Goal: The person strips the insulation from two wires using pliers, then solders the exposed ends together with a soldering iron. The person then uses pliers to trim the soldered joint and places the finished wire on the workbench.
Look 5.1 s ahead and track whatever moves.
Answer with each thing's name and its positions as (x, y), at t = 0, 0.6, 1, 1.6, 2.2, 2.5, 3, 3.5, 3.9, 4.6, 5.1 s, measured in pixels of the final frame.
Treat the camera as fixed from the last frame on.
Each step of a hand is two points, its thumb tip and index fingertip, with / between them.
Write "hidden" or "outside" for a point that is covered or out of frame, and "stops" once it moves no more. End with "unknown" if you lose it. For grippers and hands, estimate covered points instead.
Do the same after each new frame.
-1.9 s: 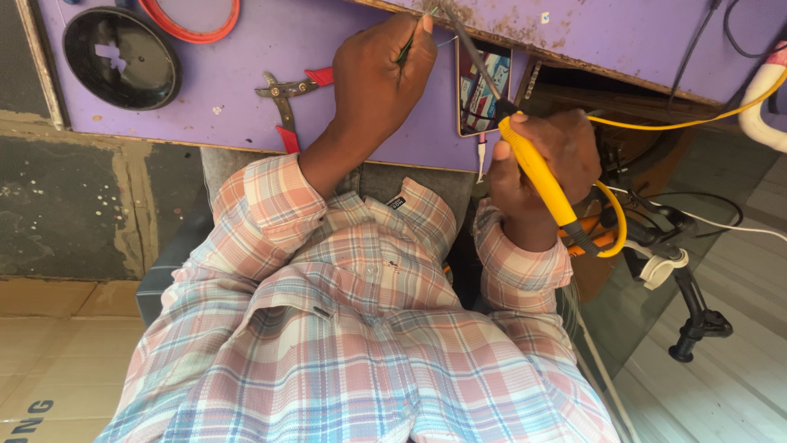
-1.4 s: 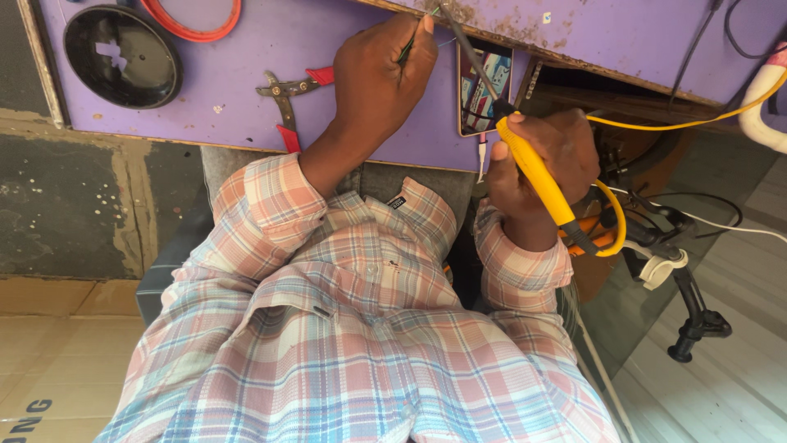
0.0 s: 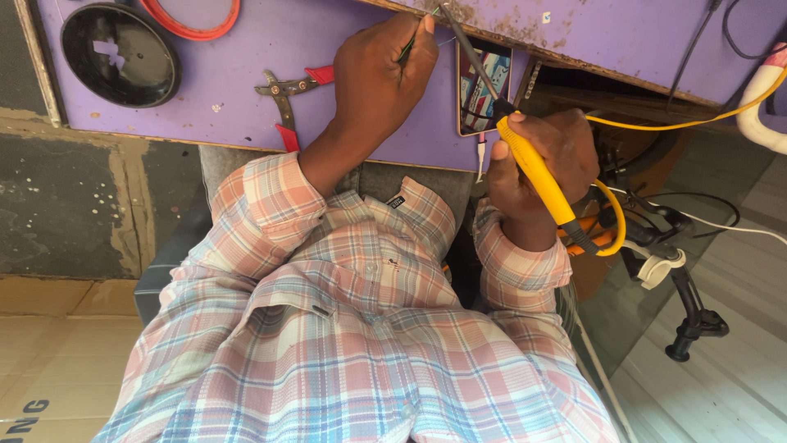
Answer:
yellow soldering iron: (535, 170) (532, 169) (533, 171) (537, 169) (547, 175) (552, 181) (540, 174) (539, 173) (537, 170) (538, 163) (541, 163)
silver reflector with thin wires: (406, 52) (405, 51) (407, 53) (408, 51) (421, 40) (420, 38) (413, 44) (410, 48) (409, 49) (404, 51) (402, 54)
left hand: (432, 26)/(410, 54) (432, 25)/(413, 51) (432, 27)/(413, 51) (431, 26)/(411, 54) (419, 25)/(409, 27) (425, 28)/(414, 21) (431, 28)/(426, 24) (431, 28)/(420, 34) (432, 25)/(420, 36) stops
right hand: (486, 135)/(516, 118) (488, 134)/(517, 117) (489, 135)/(517, 118) (491, 132)/(517, 118) (506, 143)/(536, 123) (511, 151)/(540, 130) (499, 144)/(525, 123) (496, 139)/(520, 122) (495, 138)/(516, 120) (490, 129)/(515, 112) (496, 127)/(520, 111)

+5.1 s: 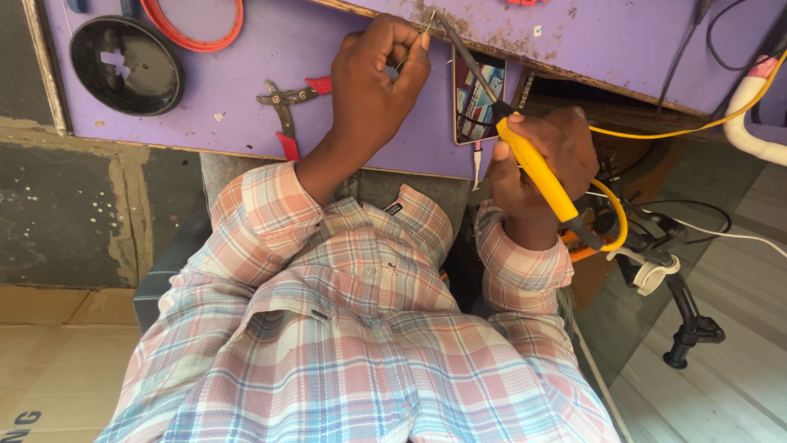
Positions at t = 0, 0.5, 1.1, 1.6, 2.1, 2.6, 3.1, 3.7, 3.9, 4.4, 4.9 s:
silver reflector with thin wires: (400, 64) (401, 65) (403, 63) (402, 66) (403, 65) (402, 66) (402, 67) (417, 61) stops
right hand: (491, 133)/(514, 119) (488, 136)/(513, 120) (491, 143)/(513, 126) (489, 139)/(514, 120) (485, 141)/(509, 124) (491, 135)/(516, 118) (488, 135)/(513, 118) (499, 147)/(525, 124) (497, 146)/(522, 123) (491, 140)/(516, 123) (492, 137)/(517, 118)

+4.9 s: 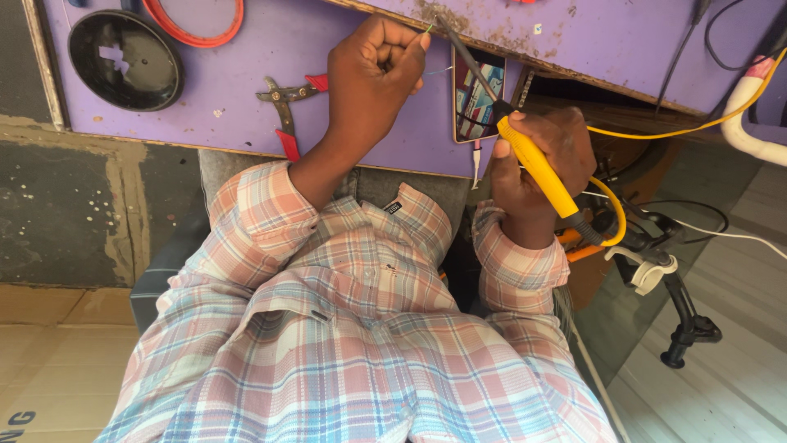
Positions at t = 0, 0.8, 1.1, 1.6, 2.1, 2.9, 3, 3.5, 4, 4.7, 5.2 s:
yellow soldering iron: (536, 166) outside outside outside hidden hidden hidden hidden hidden hidden hidden
red-handled wire stripper pliers: (287, 100) (287, 100) (287, 100) (287, 100) (287, 100) (399, 147) (400, 149) (401, 145) (399, 148) (408, 148) (413, 148)
silver reflector with thin wires: (417, 62) (391, 96) (389, 96) (378, 49) (259, 17) (331, 107) (338, 112) (341, 123) (338, 119) (342, 120) (344, 124)
left hand: (423, 40)/(418, 54) (398, 46)/(391, 51) (398, 54)/(390, 54) (377, 59)/(373, 56) (258, 34)/(255, 35) (359, 101)/(363, 99) (367, 106)/(368, 103) (381, 115)/(383, 108) (373, 111)/(376, 107) (378, 111)/(380, 104) (384, 113)/(391, 100)
right hand: (491, 137)/(515, 118) (783, 104)/outside outside outside (306, 176)/(340, 70) (392, 202)/(393, 110) (389, 201)/(391, 109) (391, 198)/(391, 111) (384, 199)/(384, 115) (387, 187)/(390, 149) (388, 204)/(410, 97)

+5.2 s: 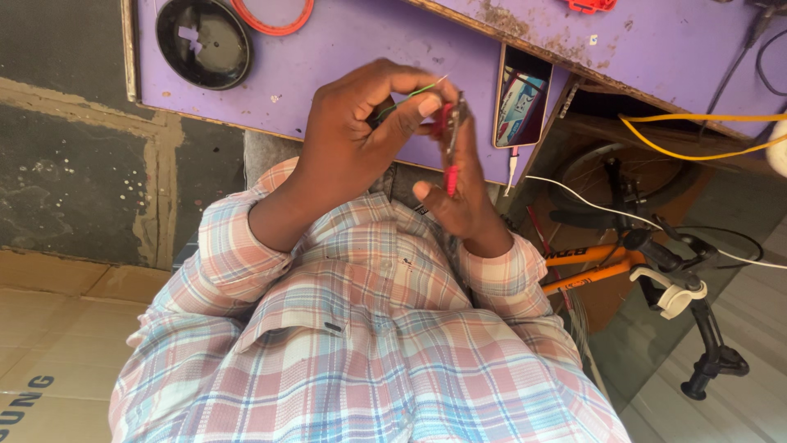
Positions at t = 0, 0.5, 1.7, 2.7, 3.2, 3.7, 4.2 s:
red-handled wire stripper pliers: (451, 138) (453, 137) (444, 137) (443, 123) (405, 98) (413, 102) (413, 102)
silver reflector with thin wires: (389, 108) (414, 108) (410, 109) (410, 71) (377, 121) (414, 40) outside
left hand: (429, 100)/(437, 88) (427, 112)/(442, 86) (419, 108)/(431, 101) (407, 85)/(426, 66) (382, 45)/outside outside outside
right hand: (421, 191)/(448, 91) (425, 187)/(448, 86) (420, 183)/(424, 115) (410, 156)/(469, 83) (384, 126)/(432, 62) outside outside

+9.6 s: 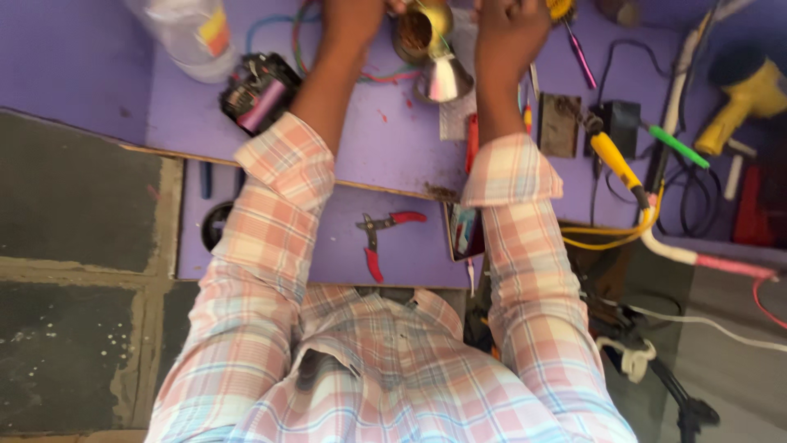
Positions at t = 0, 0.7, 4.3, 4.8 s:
silver reflector with thin wires: (444, 79) (429, 86) hidden hidden
right hand: outside outside outside/(481, 14) outside/(508, 6)

